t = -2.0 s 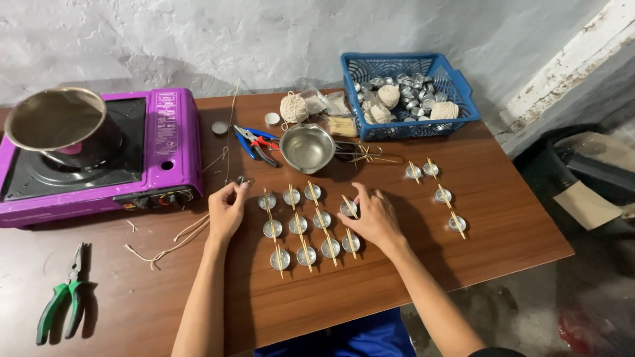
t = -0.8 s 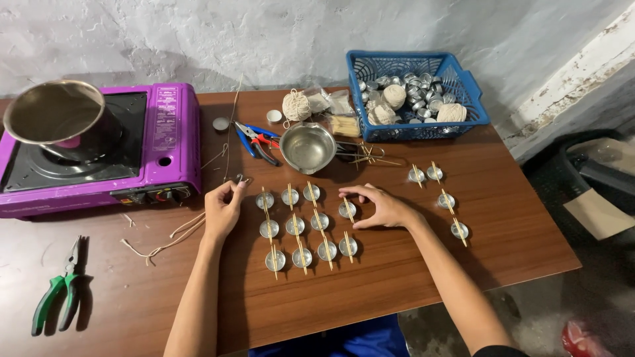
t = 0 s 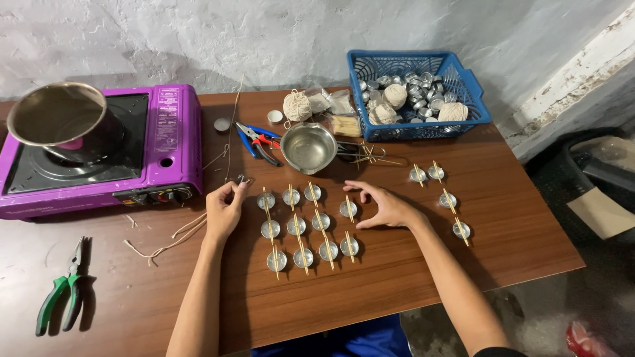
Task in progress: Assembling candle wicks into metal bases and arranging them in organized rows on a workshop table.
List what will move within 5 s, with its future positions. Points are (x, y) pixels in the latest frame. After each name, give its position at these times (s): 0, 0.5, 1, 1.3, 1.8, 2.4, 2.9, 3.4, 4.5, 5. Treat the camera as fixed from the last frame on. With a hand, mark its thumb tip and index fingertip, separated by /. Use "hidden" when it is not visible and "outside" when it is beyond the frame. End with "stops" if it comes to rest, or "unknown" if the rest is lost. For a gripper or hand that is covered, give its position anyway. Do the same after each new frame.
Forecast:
right hand: (359, 230)/(347, 185) (356, 222)/(351, 204) (353, 221)/(348, 207) (353, 225)/(343, 200) (347, 230)/(339, 199) (349, 231)/(339, 202) (348, 229)/(339, 199) (348, 229)/(338, 197) (347, 161)/(349, 134) (334, 164)/(343, 167)

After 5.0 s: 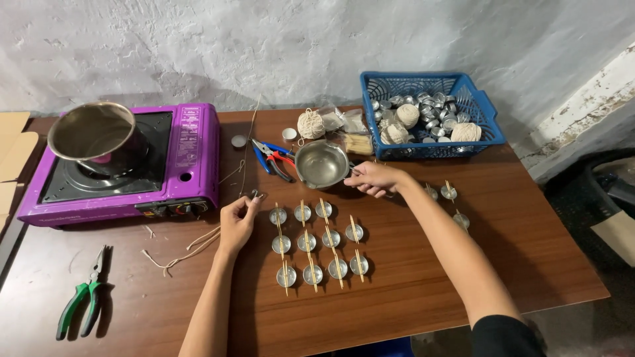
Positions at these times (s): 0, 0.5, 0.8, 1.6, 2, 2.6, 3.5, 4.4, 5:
small steel pouring pot: (321, 165) (357, 166) (384, 187) (386, 199) (386, 198) (385, 197) (384, 197) (382, 191) (321, 164)
right hand: (346, 182)/(354, 185) (382, 190)/(391, 195) (409, 214)/(417, 219) (411, 227)/(417, 231) (410, 226)/(417, 230) (409, 226)/(416, 229) (408, 226)/(414, 229) (404, 224)/(414, 225) (350, 190)/(364, 188)

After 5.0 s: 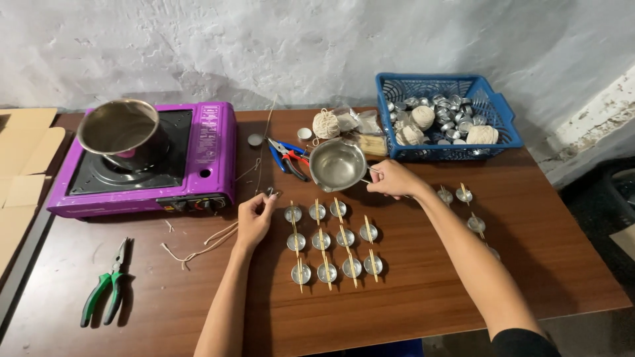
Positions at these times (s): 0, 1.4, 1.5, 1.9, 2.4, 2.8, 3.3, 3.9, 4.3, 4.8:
tealight tin with wooden sticks: (444, 196) (444, 196) (445, 196) (445, 196) (445, 198) (424, 197) (362, 200) stops
right hand: (365, 191)/(379, 189) (385, 183)/(378, 164) (411, 190)/(404, 173) (463, 211)/(448, 191) (449, 210)/(437, 194) (430, 210)/(419, 195) (370, 210)/(357, 197) (368, 211)/(353, 198) (369, 212)/(353, 199) (377, 184)/(366, 173)

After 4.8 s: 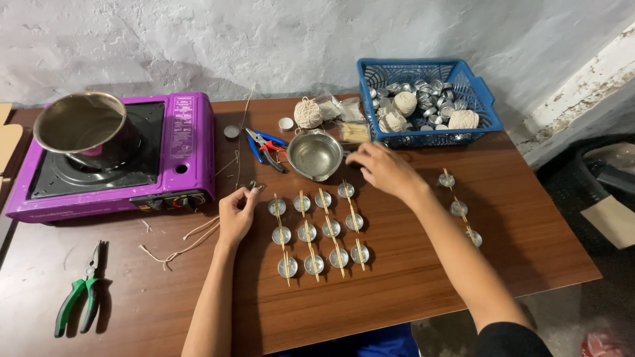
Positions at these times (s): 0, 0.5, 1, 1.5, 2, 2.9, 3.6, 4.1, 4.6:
small steel pouring pot: (316, 155) (315, 155) (315, 153) (316, 149) (362, 148) (381, 165) (383, 162) stops
left hand: (256, 190)/(255, 206) (257, 189)/(256, 206) (248, 185)/(253, 202) (327, 356)/(384, 344) (237, 182)/(247, 205) (269, 193)/(267, 170) (289, 169)/(298, 166) (282, 169)/(297, 159) (281, 172)/(286, 173)
right hand: (363, 173)/(351, 162) (344, 160)/(347, 150) (341, 167)/(349, 172) (337, 167)/(350, 170) (383, 177)/(391, 181) (396, 195)/(402, 201) (396, 193)/(402, 197) stops

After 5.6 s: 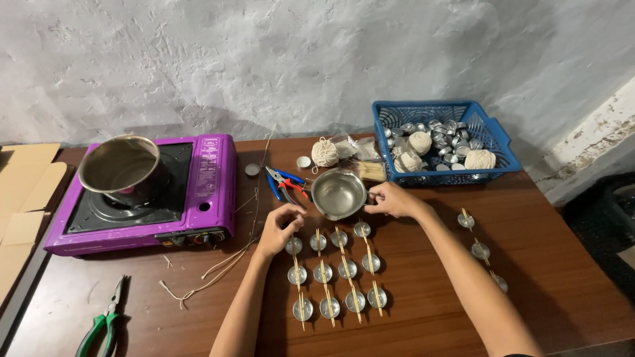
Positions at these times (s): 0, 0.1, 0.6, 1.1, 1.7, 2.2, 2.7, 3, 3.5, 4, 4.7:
tealight tin with wooden sticks: (480, 251) (480, 251) (480, 251) (480, 251) (480, 253) (457, 247) (389, 233) (385, 228) stops
tealight tin with wooden sticks: (499, 285) (499, 285) (499, 285) (499, 285) (499, 285) (499, 285) (499, 285) (499, 285) (499, 285) (499, 285) (469, 287)
left hand: (304, 219)/(306, 212) (303, 220)/(306, 213) (301, 220)/(305, 212) (306, 215)/(306, 210) (381, 246)/(388, 228) (321, 216)/(318, 200) (292, 207)/(286, 206) (295, 214)/(289, 212) (293, 214)/(289, 210) (348, 254)/(351, 234) (446, 312)/(440, 289)
right hand: (367, 210)/(374, 207) (366, 210)/(372, 206) (364, 211)/(366, 181) (487, 257)/(494, 233) (467, 261)/(485, 252) (445, 252)/(460, 247) (379, 241)/(394, 235) (377, 236)/(391, 227) (433, 257)/(438, 237) (516, 302)/(512, 278) (472, 300)/(465, 281)

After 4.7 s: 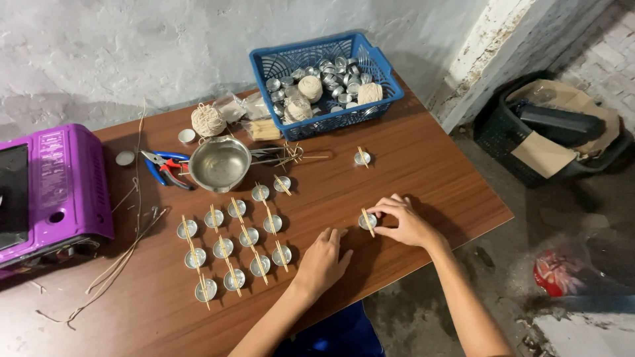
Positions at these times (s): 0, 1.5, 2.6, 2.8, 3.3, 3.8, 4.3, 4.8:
small steel pouring pot: (219, 164) (219, 164) (219, 164) (219, 164) (219, 164) (226, 166) (218, 155) (283, 160)
tealight tin with wooden sticks: (368, 221) (313, 240) (309, 245) stops
left hand: (350, 251)/(343, 231) (314, 256)/(300, 238) (185, 234)/(182, 236) (141, 226)/(144, 233) (133, 208)/(144, 216) (138, 205)/(149, 213) stops
right hand: (373, 232)/(366, 216) (319, 250)/(319, 236) (387, 176)/(382, 159) (386, 164)/(385, 154) (264, 171)/(258, 138) (256, 177)/(273, 171) (248, 172)/(259, 170) (314, 187)/(320, 192)

